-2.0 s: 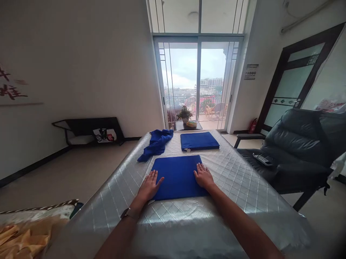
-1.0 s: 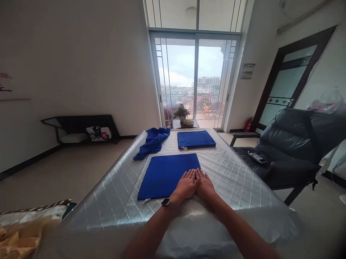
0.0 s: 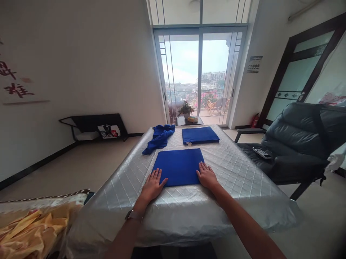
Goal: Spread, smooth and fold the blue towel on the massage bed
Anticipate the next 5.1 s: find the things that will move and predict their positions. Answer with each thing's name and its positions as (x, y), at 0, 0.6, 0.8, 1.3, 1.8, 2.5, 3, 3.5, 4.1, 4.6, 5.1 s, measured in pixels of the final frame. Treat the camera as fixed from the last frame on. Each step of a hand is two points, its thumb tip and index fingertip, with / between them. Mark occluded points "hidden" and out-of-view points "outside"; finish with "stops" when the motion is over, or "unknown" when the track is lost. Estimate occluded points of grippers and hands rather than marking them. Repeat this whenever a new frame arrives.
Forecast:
left hand: (167, 179)/(161, 170) (166, 180)/(161, 170) (166, 180)/(160, 171) (196, 180)/(194, 169) (186, 181)/(182, 171) (168, 181)/(160, 172) (168, 182)/(161, 172) (168, 182)/(161, 172) (167, 182)/(160, 172) (199, 170)/(198, 162) (177, 165)/(173, 160)
right hand: (197, 171)/(200, 164) (198, 174)/(199, 166) (198, 180)/(200, 171) (199, 182)/(200, 172) (198, 182)/(200, 172) (198, 181)/(200, 172) (197, 180)/(200, 172) (197, 173)/(199, 165) (195, 167)/(197, 161) stops

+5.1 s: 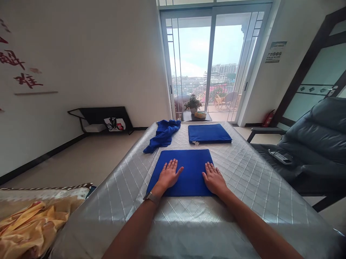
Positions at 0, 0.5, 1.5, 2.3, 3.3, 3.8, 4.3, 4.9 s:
left hand: (182, 169)/(178, 161) (169, 167)/(162, 161) (207, 165)/(204, 159) (169, 159)/(162, 154) (170, 159)/(163, 155) (198, 155)/(193, 151) (191, 154)/(188, 150) (174, 153)/(168, 150)
right hand: (203, 173)/(206, 164) (202, 168)/(205, 160) (203, 163)/(204, 155) (202, 161)/(205, 154) (202, 155)/(204, 149) stops

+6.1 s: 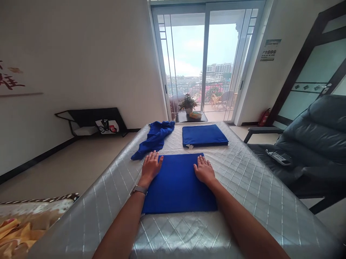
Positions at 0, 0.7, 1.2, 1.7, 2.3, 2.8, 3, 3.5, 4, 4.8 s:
left hand: (163, 158)/(159, 153) (198, 162)/(197, 157) (173, 162)/(171, 156) (160, 162)/(156, 157) (165, 161)/(164, 156) (196, 173)/(191, 164) (181, 174)/(177, 165) (160, 175)/(153, 168) (160, 175)/(152, 168) (200, 177)/(197, 167)

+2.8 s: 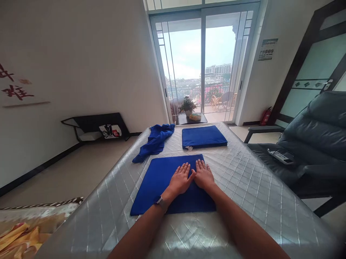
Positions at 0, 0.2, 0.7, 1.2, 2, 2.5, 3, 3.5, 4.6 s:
left hand: (195, 173)/(190, 165) (181, 174)/(177, 166) (160, 176)/(154, 169) (160, 176)/(153, 169) (199, 177)/(196, 168) (165, 180)/(160, 171) (158, 180)/(152, 172) (170, 182)/(166, 170) (155, 194)/(153, 180)
right hand: (193, 170)/(197, 161) (192, 169)/(197, 161) (193, 169)/(197, 160) (193, 175)/(199, 166) (196, 177)/(199, 167) (193, 175)/(199, 166) (194, 177)/(199, 166) (194, 186)/(199, 174) (196, 189)/(199, 176)

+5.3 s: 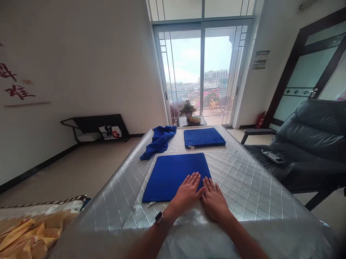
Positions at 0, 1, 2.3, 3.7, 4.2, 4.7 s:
left hand: (202, 189)/(201, 176) (165, 195)/(158, 182) (205, 174)/(201, 166) (162, 174)/(156, 168) (169, 173)/(162, 165) (196, 165)/(191, 159)
right hand: (200, 192)/(203, 180) (200, 192)/(203, 180) (199, 174)/(200, 165) (196, 163)/(199, 157) stops

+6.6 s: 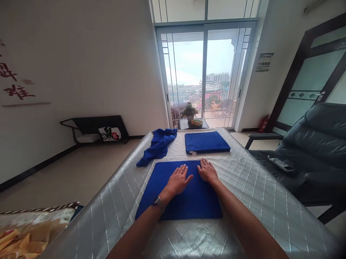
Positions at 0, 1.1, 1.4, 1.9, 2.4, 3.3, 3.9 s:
left hand: (192, 175)/(188, 167) (169, 167)/(163, 162) (169, 166)/(163, 162) (168, 167)/(163, 162) (192, 171)/(190, 165) (164, 170)/(158, 165) (165, 169)/(158, 165)

